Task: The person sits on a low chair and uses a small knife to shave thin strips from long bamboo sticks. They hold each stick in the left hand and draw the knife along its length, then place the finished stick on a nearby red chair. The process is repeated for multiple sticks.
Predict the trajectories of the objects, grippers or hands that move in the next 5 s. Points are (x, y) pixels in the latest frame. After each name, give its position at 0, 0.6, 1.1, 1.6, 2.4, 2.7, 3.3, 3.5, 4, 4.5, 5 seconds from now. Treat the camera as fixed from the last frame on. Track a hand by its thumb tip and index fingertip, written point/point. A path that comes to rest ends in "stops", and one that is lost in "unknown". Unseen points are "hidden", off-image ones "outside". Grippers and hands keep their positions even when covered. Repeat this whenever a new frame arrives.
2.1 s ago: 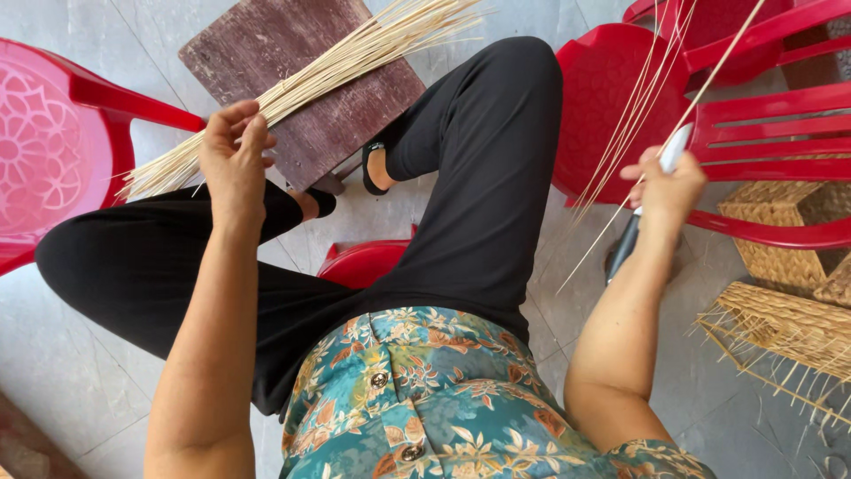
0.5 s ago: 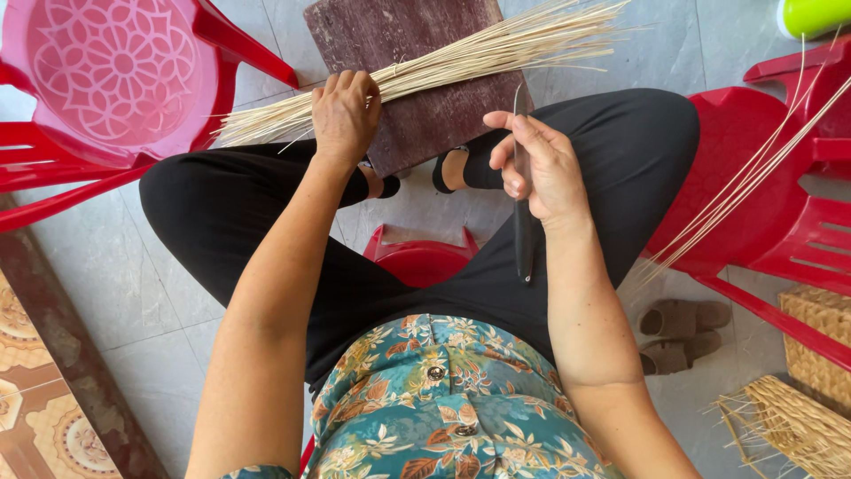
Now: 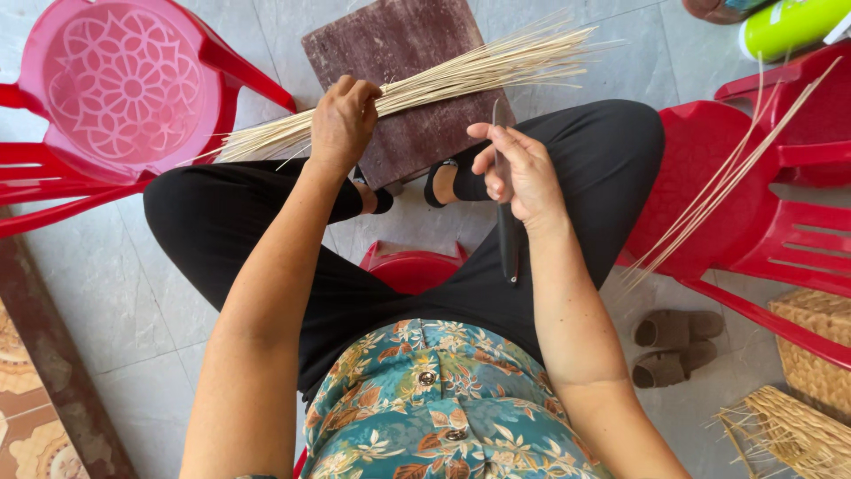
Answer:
small knife with black handle: (505, 197) (503, 194) (499, 196) (457, 254) (473, 282) (502, 269) (478, 261) (544, 227) (599, 230) (473, 269) (430, 282)
thin bamboo stick: (352, 104) (336, 94) (314, 74) (337, 220) (438, 234) (434, 234) (400, 229) (406, 227) (265, 284) (402, 237) (435, 214)
left hand: (374, 101)/(374, 95) (373, 79)/(369, 76) (336, 58)/(334, 52) (329, 235)/(331, 222) (334, 317)/(329, 299) (286, 324)/(283, 303) (351, 283)/(369, 278) (313, 299)/(334, 297) (261, 293)/(288, 286) (338, 283)/(358, 282) (352, 280)/(373, 282)
right hand: (498, 129)/(476, 132) (498, 127)/(476, 126) (490, 139)/(475, 134) (432, 226)/(409, 177) (458, 243)/(441, 210) (492, 220)/(480, 194) (449, 210)/(439, 185) (535, 165)/(530, 146) (605, 166)/(604, 139) (450, 228)/(435, 203) (414, 270)/(390, 228)

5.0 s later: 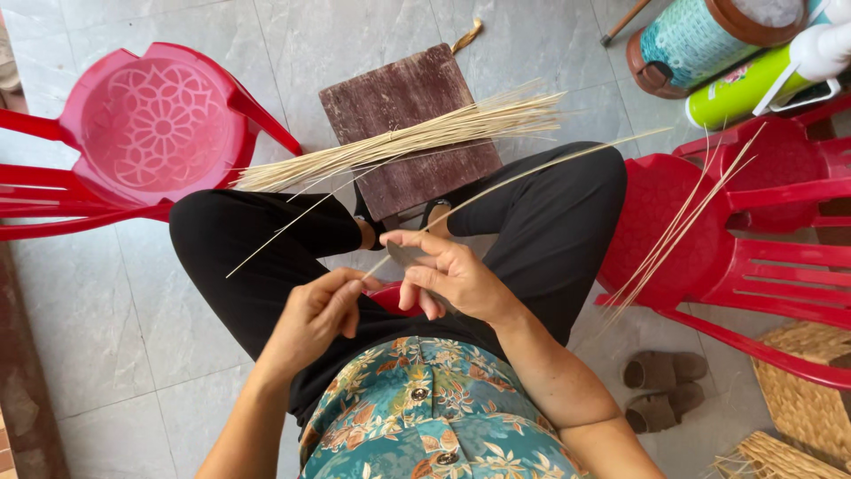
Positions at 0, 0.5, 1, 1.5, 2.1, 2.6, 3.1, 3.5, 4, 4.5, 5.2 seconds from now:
small knife with black handle: (428, 282) (547, 239) (472, 288) (558, 249) (471, 292) (537, 250) (591, 240) (506, 259) (512, 254) (502, 257) (568, 239)
thin bamboo stick: (432, 224) (386, 249) (419, 245) (388, 258) (396, 261) (398, 255) (391, 252) (404, 238) (372, 278) (403, 257) (416, 265)
left hand: (356, 283)/(374, 287) (274, 309)/(290, 315) (378, 281)/(392, 291) (310, 297)/(326, 305) (369, 281)/(386, 289) (328, 294)/(343, 305) (309, 298)/(325, 311) (310, 293)/(328, 307) (331, 310)/(345, 299) (426, 262)/(420, 228) (196, 217)/(209, 215)
right hand: (414, 269)/(392, 235) (553, 183)/(544, 166) (446, 259)/(430, 228) (554, 199)/(548, 193) (445, 256)/(428, 229) (533, 195)/(527, 185) (613, 179)/(609, 172) (491, 216)/(482, 180) (504, 213)/(492, 186) (490, 217)/(479, 191) (580, 189)/(577, 166)

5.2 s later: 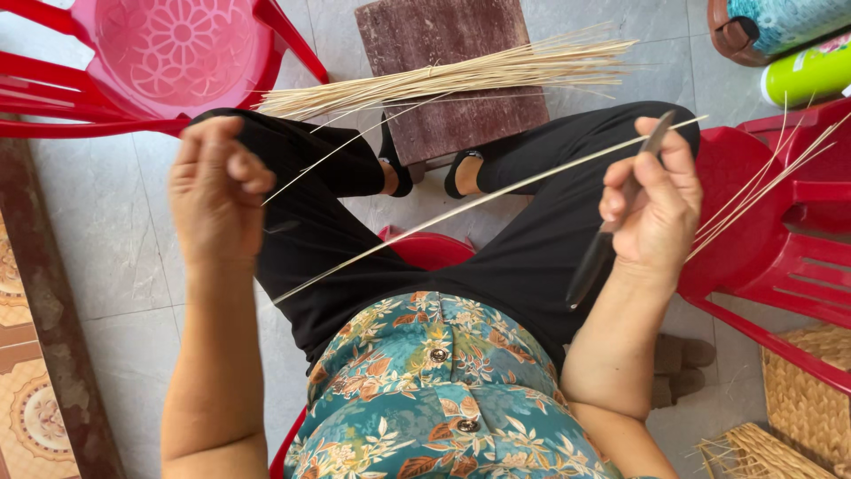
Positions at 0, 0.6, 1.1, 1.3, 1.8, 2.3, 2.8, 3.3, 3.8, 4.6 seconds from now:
small knife with black handle: (620, 209) (594, 202) (513, 233) (519, 240) (471, 225) (597, 208) (663, 212) (458, 243) (544, 219) (580, 210)
thin bamboo stick: (445, 216) (328, 164) (298, 79) (262, 62) (416, 221) (443, 204) (348, 208) (400, 212) (432, 192) (444, 226)
left hand: (214, 131)/(229, 130) (328, 258)/(331, 253) (350, 97)/(369, 73) (266, 57)/(286, 38) (413, 226)/(427, 232) (328, 264)/(342, 268) (235, 270)/(250, 267) (392, 217)/(406, 221) (374, 246)/(388, 253) (365, 278)/(379, 287)
right hand: (647, 154)/(650, 125) (645, 142)/(654, 115) (520, 169)/(503, 147) (508, 194)/(486, 181) (454, 202)/(444, 174) (610, 150)/(604, 131) (705, 152)/(709, 135) (441, 224)/(428, 187) (530, 168)/(521, 138) (584, 155)/(575, 140)

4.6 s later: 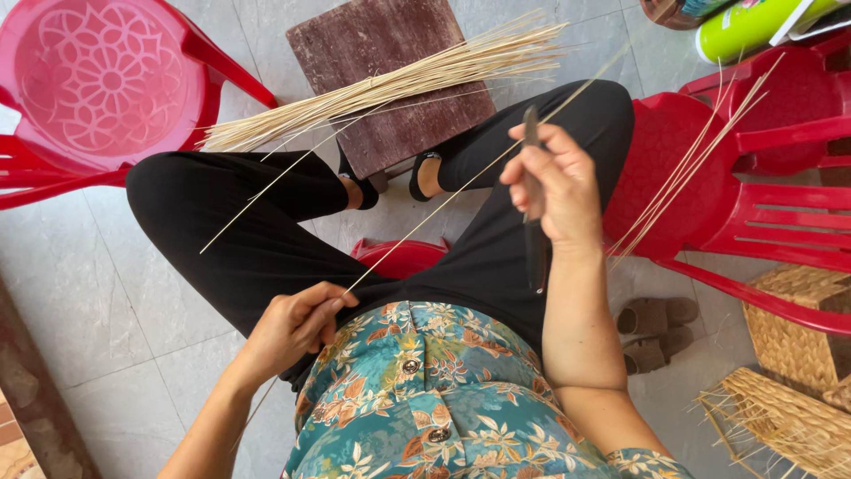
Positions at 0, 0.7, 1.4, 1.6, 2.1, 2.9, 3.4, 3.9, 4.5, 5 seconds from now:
small knife with black handle: (535, 202) (475, 213) (701, 261) (680, 268) (697, 260) (493, 238) (403, 251) (423, 236) (542, 194) (445, 247)
thin bamboo stick: (406, 237) (434, 202) (719, 208) (693, 220) hidden hidden hidden hidden hidden hidden
thin bamboo stick: (335, 134) (335, 134) (335, 134) (335, 134) (317, 140) (275, 224) (372, 233) (367, 238) (345, 249) (361, 241)
left hand: (337, 299)/(353, 306) (424, 219)/(439, 219) (374, 169)/(376, 162) (351, 155)/(351, 149) (359, 133)/(357, 123) (275, 224)/(278, 225) (314, 293)/(320, 294) (344, 274)/(341, 258) (306, 278)/(305, 267) (338, 267)/(349, 265)
right hand: (529, 148)/(519, 135) (454, 198)/(442, 190) (696, 217)/(692, 219) (666, 237)/(662, 242) (716, 207)/(705, 202) (471, 192)/(448, 185) (386, 239)/(363, 214) (403, 217)/(383, 208) (538, 131)/(529, 115) (425, 229)/(405, 193)

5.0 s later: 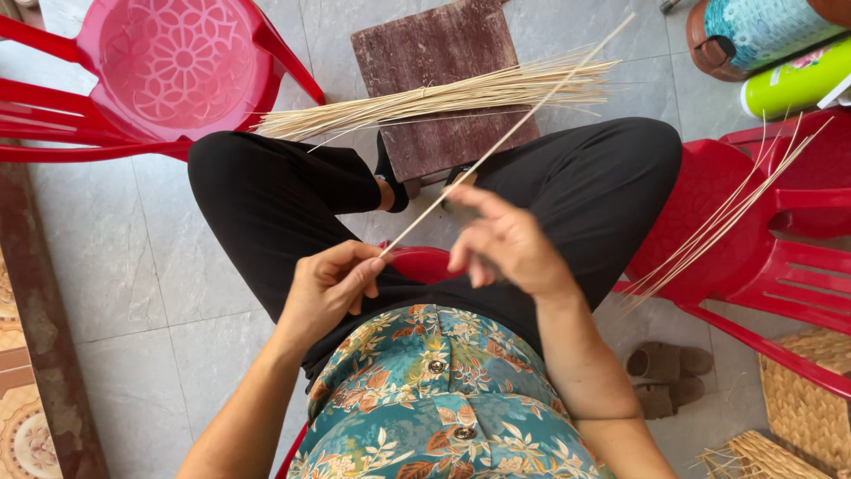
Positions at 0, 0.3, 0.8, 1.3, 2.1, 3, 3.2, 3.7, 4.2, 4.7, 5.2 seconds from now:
small knife with black handle: (485, 253) (476, 236) (567, 217) (529, 233) (555, 238) (474, 262) (499, 252) (615, 232) (482, 266) (552, 247) (601, 243)
thin bamboo stick: (399, 238) (404, 241) (396, 254) (364, 248) (394, 256) (465, 221) (435, 236) (354, 261) (415, 242) (378, 260) (291, 267)
left hand: (378, 259)/(388, 259) (375, 267)/(385, 268) (350, 284)/(361, 286) (363, 255)/(370, 260) (366, 278)/(370, 279) (412, 262)/(415, 264) (399, 266)/(403, 265) (339, 278)/(342, 276) (399, 258)/(404, 256) (360, 276)/(364, 275) (301, 268)/(312, 266)
right hand: (470, 233)/(452, 196) (465, 213)/(456, 186) (563, 163)/(559, 141) (517, 201)/(505, 171) (547, 189)/(544, 163) (457, 244)/(444, 219) (484, 223)/(471, 202) (627, 184)/(627, 159) (465, 251)/(450, 215) (547, 196)/(541, 168) (606, 189)/(599, 160)

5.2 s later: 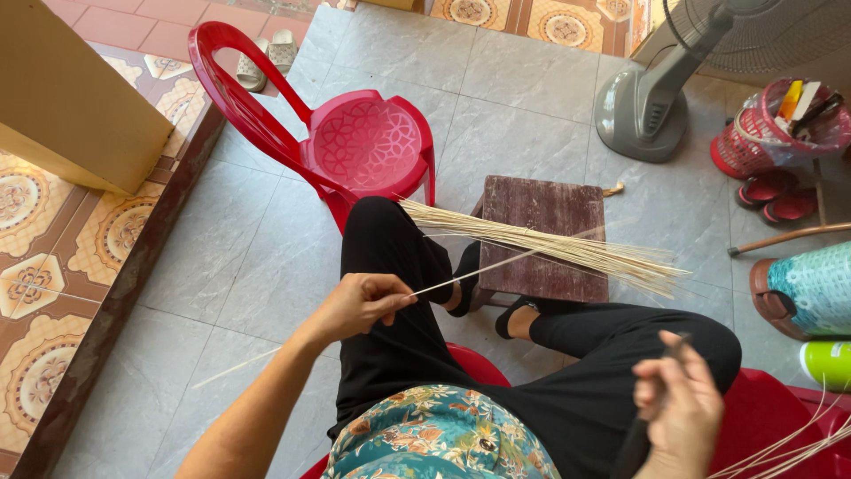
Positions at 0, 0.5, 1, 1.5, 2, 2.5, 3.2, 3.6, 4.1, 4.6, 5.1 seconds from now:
small knife with black handle: (652, 406) (551, 372) (552, 366) (651, 405) (565, 376) (553, 372) (661, 407) (560, 375) (581, 373) (610, 399) (685, 413)
thin bamboo stick: (406, 297) (511, 332) (481, 336) (427, 327) (475, 339) (502, 338) (421, 312) (496, 341) (491, 338) (476, 339) (465, 307)
left hand: (409, 302)/(413, 305) (470, 341)/(470, 343) (479, 341)/(479, 341) (449, 328)/(450, 330) (485, 341)/(487, 340) (494, 343)/(495, 343) (449, 307)/(453, 310) (500, 345)/(500, 346) (487, 345)/(487, 344) (478, 342)/(479, 340) (448, 310)/(454, 312)
right hand: (669, 359)/(668, 334) (548, 344)/(538, 321) (548, 338)/(540, 318) (686, 356)/(689, 338) (565, 348)/(556, 325) (548, 345)/(540, 321) (693, 361)/(692, 343) (559, 349)/(549, 321) (580, 341)/(571, 327) (626, 347)/(615, 337) (727, 371)/(720, 356)

